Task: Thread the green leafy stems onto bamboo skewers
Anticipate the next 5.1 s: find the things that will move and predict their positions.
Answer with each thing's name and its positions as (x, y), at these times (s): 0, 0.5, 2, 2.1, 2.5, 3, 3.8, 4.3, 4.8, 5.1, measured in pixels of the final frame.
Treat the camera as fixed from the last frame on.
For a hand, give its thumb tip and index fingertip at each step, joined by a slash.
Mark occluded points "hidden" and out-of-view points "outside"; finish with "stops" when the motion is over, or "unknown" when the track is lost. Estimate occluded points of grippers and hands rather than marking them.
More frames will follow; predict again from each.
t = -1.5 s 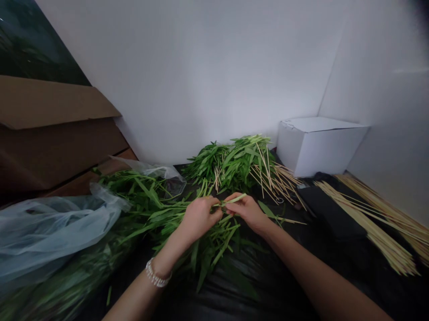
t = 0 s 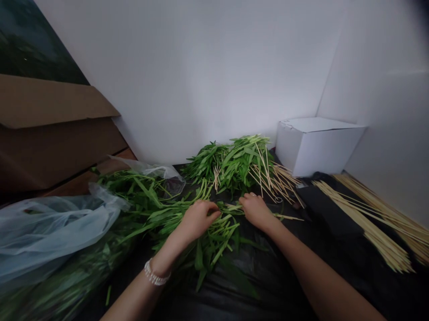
short pale green stem: (239, 189) (237, 188) (171, 220) (151, 252) hidden hidden hidden hidden hidden hidden
bare green stem piece: (225, 243) (225, 243) (225, 243) (225, 243) (225, 243) (225, 243) (219, 231) (158, 235) hidden hidden
left hand: (220, 212)/(221, 213) (237, 215)/(238, 213) (172, 222)/(178, 225) (146, 258)/(154, 250) unknown
right hand: (245, 205)/(242, 207) (245, 193)/(243, 192) (229, 204)/(226, 190) (228, 205)/(225, 194) (227, 209)/(222, 205) (233, 232)/(230, 236) (230, 209)/(232, 216) (242, 187)/(238, 193) (247, 208)/(245, 210) (247, 209)/(246, 211)

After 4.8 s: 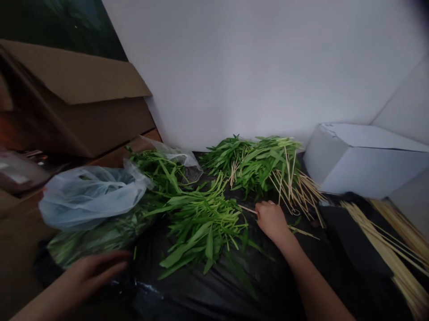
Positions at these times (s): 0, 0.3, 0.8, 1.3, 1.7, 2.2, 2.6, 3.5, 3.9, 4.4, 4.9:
leafy water spinach stem: hidden hidden (218, 181) (217, 182) (217, 181) (218, 169) (240, 192) (234, 191) (233, 194) (240, 190) (246, 190)
right hand: (260, 211)/(257, 213) (260, 213)/(258, 214) (256, 192)/(252, 192) (371, 192)/(355, 182) outside/(405, 188) (252, 184)/(244, 185) (244, 188)/(240, 190) (249, 185)/(246, 188) (245, 188)/(242, 191) (248, 187)/(246, 188) (242, 191)/(240, 189)

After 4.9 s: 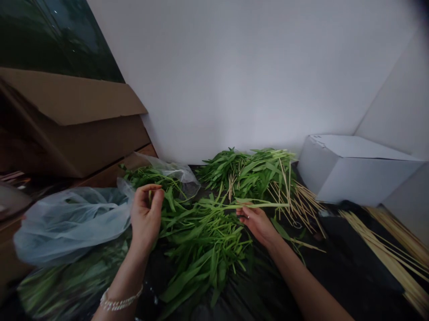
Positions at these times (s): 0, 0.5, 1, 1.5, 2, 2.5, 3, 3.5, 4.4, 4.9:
leafy water spinach stem: (247, 206) (240, 215) (238, 216) (238, 217) (233, 217) (234, 216) (236, 219) (236, 217) (239, 211) (238, 213)
bunch of plucked green leaves: hidden hidden hidden hidden hidden (176, 206) (206, 226) (211, 229) (191, 233) (187, 245)
left hand: (162, 191)/(160, 187) (205, 211)/(206, 213) (210, 220)/(210, 223) (211, 223)/(215, 222) (202, 213)/(202, 219) (195, 197)/(195, 201) (222, 234)/(220, 236) (224, 231)/(222, 232) (205, 210)/(204, 212) (213, 213)/(210, 215)
right hand: (243, 208)/(240, 205) (237, 218)/(232, 209) (235, 219)/(230, 212) (232, 221)/(228, 213) (232, 220)/(227, 214) (236, 215)/(231, 213) (237, 215)/(232, 214) (235, 217)/(230, 215) (241, 209)/(237, 208) (237, 213)/(235, 212)

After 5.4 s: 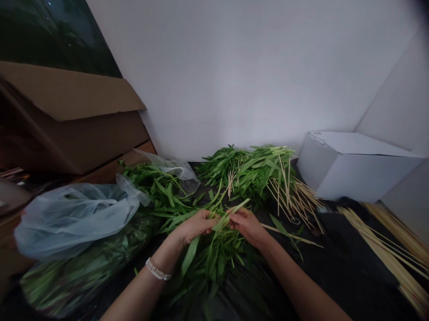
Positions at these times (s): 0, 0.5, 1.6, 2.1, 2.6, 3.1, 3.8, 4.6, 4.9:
leafy water spinach stem: (233, 210) (232, 211) (237, 217) (247, 204) (227, 215) (133, 305) hidden hidden hidden
leafy water spinach stem: hidden hidden hidden (215, 198) (215, 198) (215, 198) (214, 197) (235, 208) (235, 207)
bunch of plucked green leaves: (192, 247) (193, 250) (196, 255) hidden hidden hidden hidden hidden hidden
left hand: (226, 222)/(223, 230) (226, 225)/(225, 232) (220, 226)/(222, 230) (230, 223)/(231, 213) (229, 214)/(233, 214) (126, 300)/(138, 283) (204, 205)/(206, 203) (210, 223)/(218, 218) (196, 220)/(200, 214)
right hand: (230, 215)/(228, 213) (228, 217)/(225, 216) (229, 224)/(228, 224) (245, 203)/(242, 207) (229, 228)/(223, 237) (226, 225)/(219, 231) (224, 228)/(218, 231) (235, 207)/(230, 208) (236, 206)/(231, 207)

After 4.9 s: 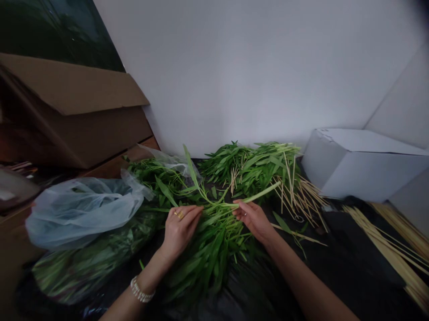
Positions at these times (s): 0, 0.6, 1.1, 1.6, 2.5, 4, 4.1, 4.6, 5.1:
leafy water spinach stem: (239, 203) (239, 205) (242, 207) (246, 206) (243, 207) (245, 202) (243, 204) (245, 206) (246, 209)
left hand: (199, 215)/(204, 210) (204, 212)/(207, 210) (198, 207)/(199, 208) (152, 180)/(154, 177) (214, 212)/(217, 212) (187, 186)/(191, 192) (194, 185)/(197, 192) (228, 215)/(225, 223) (225, 215)/(224, 222)
right hand: (239, 203)/(235, 203) (233, 209)/(228, 208) (231, 211)/(226, 209) (236, 209)/(232, 204) (234, 210)/(229, 205) (242, 203)/(239, 200) (239, 206)/(236, 203) (230, 212)/(229, 211) (233, 214)/(234, 214)

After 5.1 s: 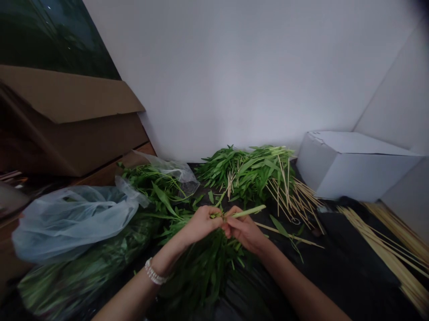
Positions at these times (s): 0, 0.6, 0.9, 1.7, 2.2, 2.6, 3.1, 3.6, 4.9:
leafy water spinach stem: (241, 213) (249, 203) (249, 199) (139, 292) hidden hidden hidden hidden hidden
leafy water spinach stem: (221, 198) (221, 198) (221, 198) (221, 198) (221, 198) (216, 203) (210, 191) (235, 209) (230, 214)
left hand: (221, 220)/(221, 227) (229, 236)/(230, 215) (214, 201)/(215, 202) (134, 288)/(138, 284) (189, 218)/(193, 218) (209, 217)/(207, 215) (207, 201)/(206, 199) (211, 218)/(210, 203) (203, 220)/(206, 215)
right hand: (229, 218)/(230, 219) (238, 208)/(236, 212) (237, 206)/(234, 210) (221, 230)/(216, 229) (219, 232)/(217, 234) (219, 234)/(216, 234) (219, 227)/(218, 226) (233, 208)/(229, 211) (237, 204)/(233, 212)

